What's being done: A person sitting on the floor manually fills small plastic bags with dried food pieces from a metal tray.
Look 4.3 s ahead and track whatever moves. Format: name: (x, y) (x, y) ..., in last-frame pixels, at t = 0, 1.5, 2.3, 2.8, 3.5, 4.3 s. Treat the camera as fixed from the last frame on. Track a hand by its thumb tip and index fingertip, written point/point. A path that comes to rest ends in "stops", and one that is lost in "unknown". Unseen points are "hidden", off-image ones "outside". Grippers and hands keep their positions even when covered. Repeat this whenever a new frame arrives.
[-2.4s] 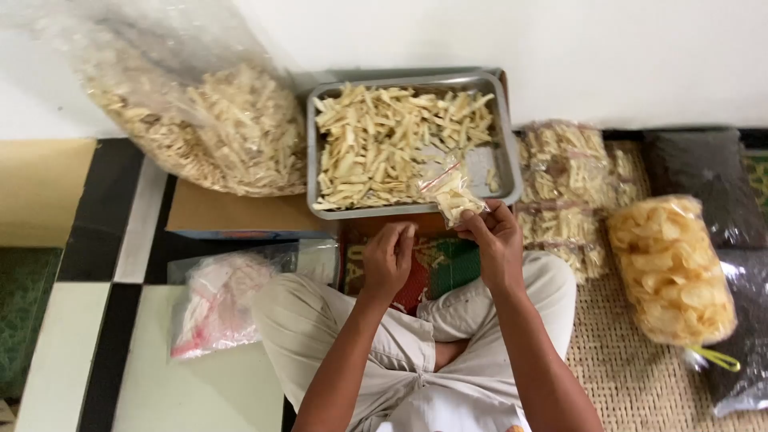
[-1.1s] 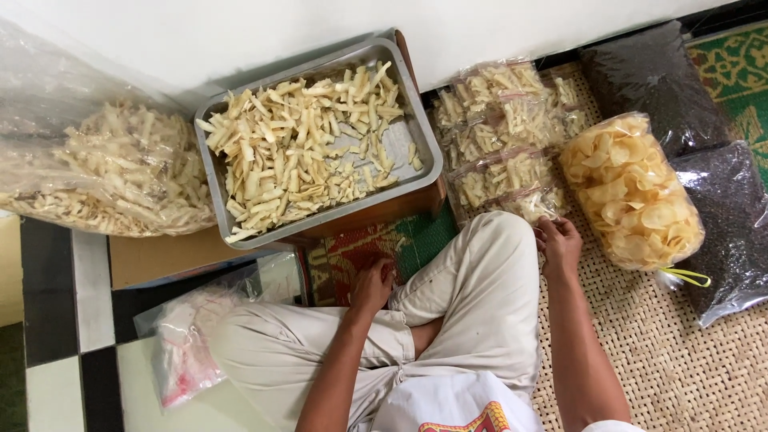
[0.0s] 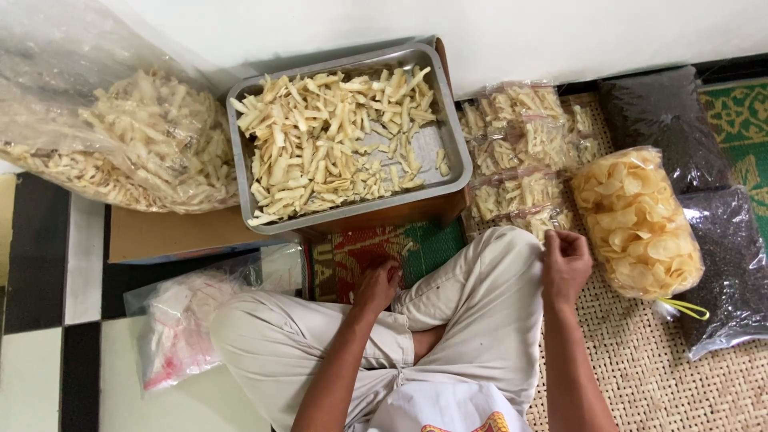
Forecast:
left hand: (398, 271)/(397, 265) (387, 270)/(386, 268) (373, 301)/(369, 298) (362, 295)/(360, 290) (302, 326)/(305, 324) (362, 284)/(366, 291)
right hand: (548, 231)/(554, 234) (391, 275)/(393, 271) (357, 274)/(358, 273) (286, 298)/(289, 288) (267, 281)/(282, 293) (304, 275)/(304, 270)

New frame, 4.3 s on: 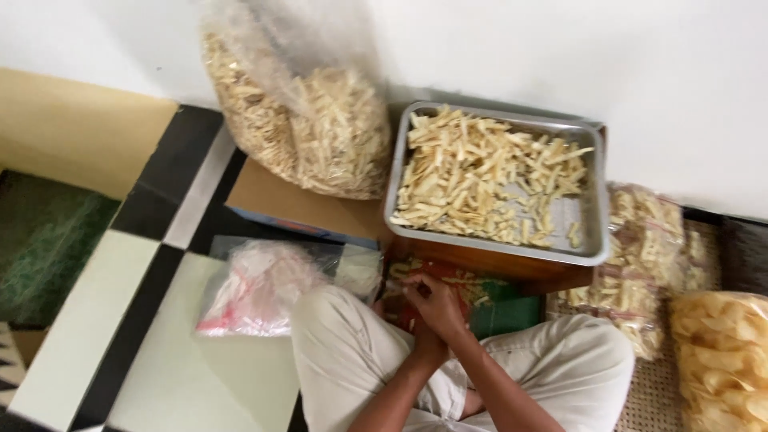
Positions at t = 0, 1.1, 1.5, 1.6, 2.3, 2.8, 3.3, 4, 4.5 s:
small clear zip bag: hidden (497, 290) (507, 305) (506, 305) (502, 300) (502, 302) (494, 301) (507, 321) (505, 324)
left hand: (444, 318)/(444, 326) (496, 280)/(497, 275) (514, 298)/(511, 297) (516, 300)/(515, 296) (508, 295)/(498, 291) (512, 295)/(503, 287) (496, 289)/(494, 286) (509, 295)/(511, 308) (507, 303)/(510, 311)
right hand: (406, 287)/(405, 282) (508, 311)/(530, 283) (537, 292)/(532, 266) (527, 292)/(527, 267) (525, 299)/(523, 282) (524, 300)/(524, 293) (514, 305)/(514, 309) (519, 335)/(525, 348) (513, 340)/(517, 331)

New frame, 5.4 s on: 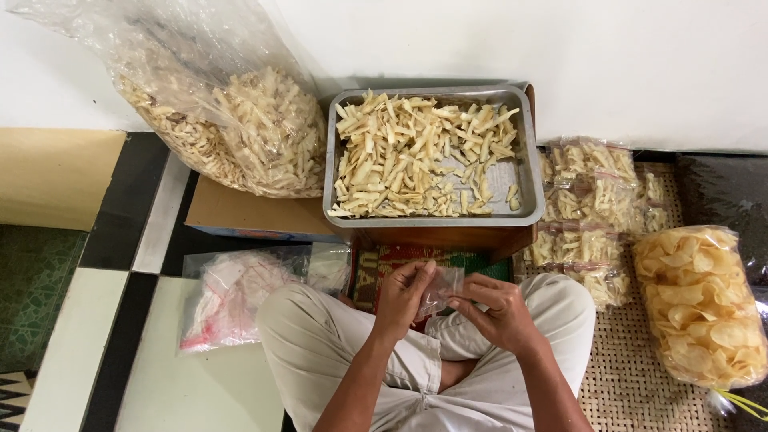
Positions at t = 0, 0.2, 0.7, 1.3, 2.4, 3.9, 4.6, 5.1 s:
small clear zip bag: (439, 289) (438, 290) (442, 258) (433, 250) (427, 203) (429, 194) stops
left hand: (430, 265)/(441, 280) (429, 260)/(439, 263) (451, 268)/(447, 220) (450, 255)/(453, 224) (447, 219)/(453, 196) (452, 208)/(452, 191) stops
right hand: (452, 296)/(444, 292) (459, 288)/(448, 282) (436, 262)/(442, 237) (435, 255)/(429, 249) (427, 186)/(424, 184) (443, 163)/(456, 152) (453, 178)/(451, 167) (453, 168)/(460, 163)

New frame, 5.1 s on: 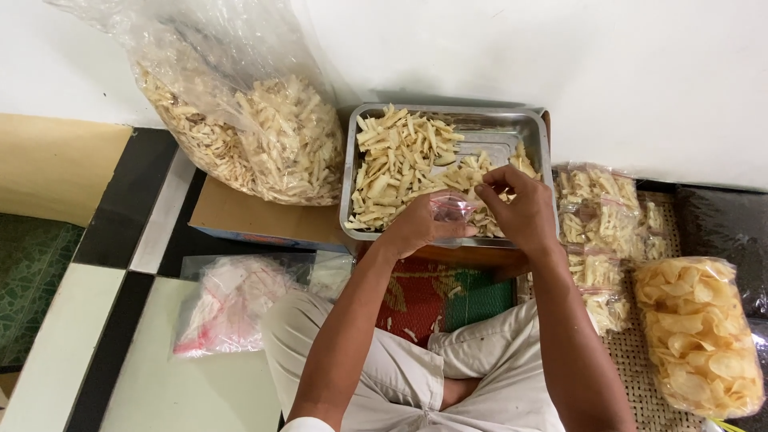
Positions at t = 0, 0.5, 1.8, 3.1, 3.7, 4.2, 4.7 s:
right hand: (475, 189)/(483, 184) (474, 185)/(482, 164) (457, 177)/(477, 163) (477, 179)/(472, 190) (477, 214)/(479, 205) (488, 197)/(489, 175) (480, 184)/(489, 167)

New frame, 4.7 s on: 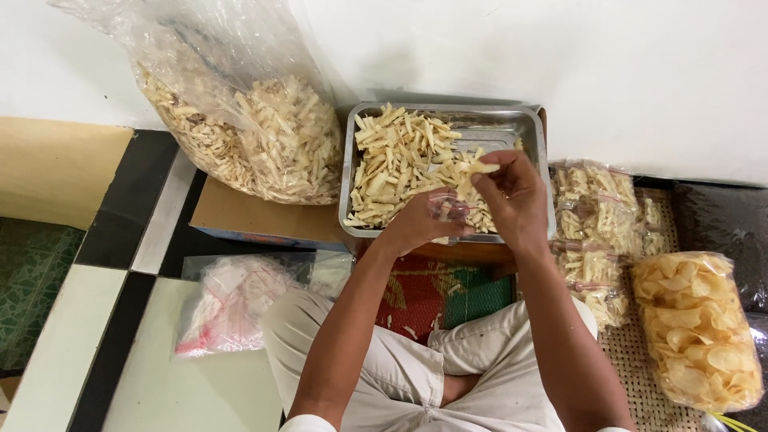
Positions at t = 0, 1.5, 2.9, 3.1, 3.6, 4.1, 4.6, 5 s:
pinch of pale dried strips: hidden hidden hidden hidden (474, 175) (452, 195) hidden hidden
left hand: (465, 229)/(462, 213) (466, 231)/(468, 214) (468, 228)/(464, 209) (473, 230)/(471, 211) (470, 231)/(469, 213) (468, 233)/(468, 213) (468, 228)/(471, 200) (464, 229)/(469, 198)
right hand: (476, 179)/(485, 162) (454, 192)/(449, 184) (471, 223)/(470, 208) (472, 213)/(471, 200) (476, 182)/(481, 172) (463, 197)/(464, 195) (452, 206)/(450, 204) (449, 215)/(452, 213)

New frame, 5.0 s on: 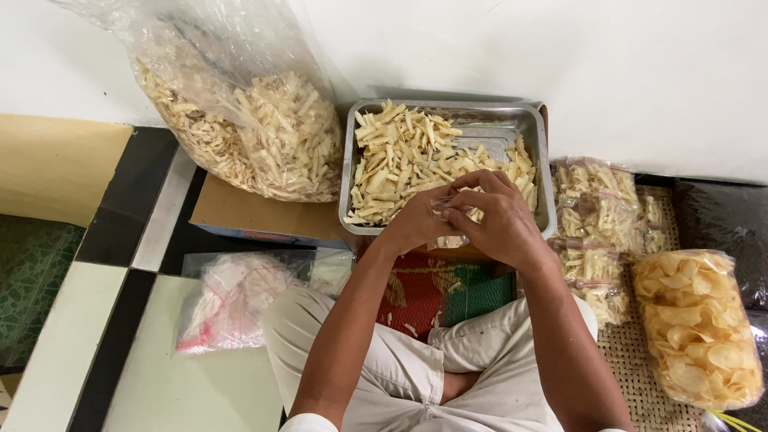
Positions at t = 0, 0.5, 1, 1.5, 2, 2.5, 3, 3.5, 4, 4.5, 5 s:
small clear zip bag: (446, 217) (451, 206) stops
pale dried strip: hidden hidden hidden hidden hidden hidden hidden (488, 181) (485, 184) (487, 187) (475, 193)
left hand: (464, 226)/(469, 195) (466, 228)/(472, 198) (467, 222)/(470, 205) (466, 224)/(467, 203) (466, 222)/(459, 203) (470, 222)/(462, 200) (465, 218)/(461, 198) (463, 222)/(460, 203) (463, 224)/(464, 205) (462, 223)/(460, 208) (468, 224)/(462, 214)
right hand: (449, 213)/(451, 211) (460, 188)/(460, 193) (458, 193)/(470, 208) (453, 199)/(456, 207) (470, 179)/(474, 185) (481, 223)/(483, 204) (494, 195)/(490, 192) (506, 166)/(519, 155) (496, 173)/(504, 164) (500, 175)/(509, 167) (492, 180)/(502, 170)

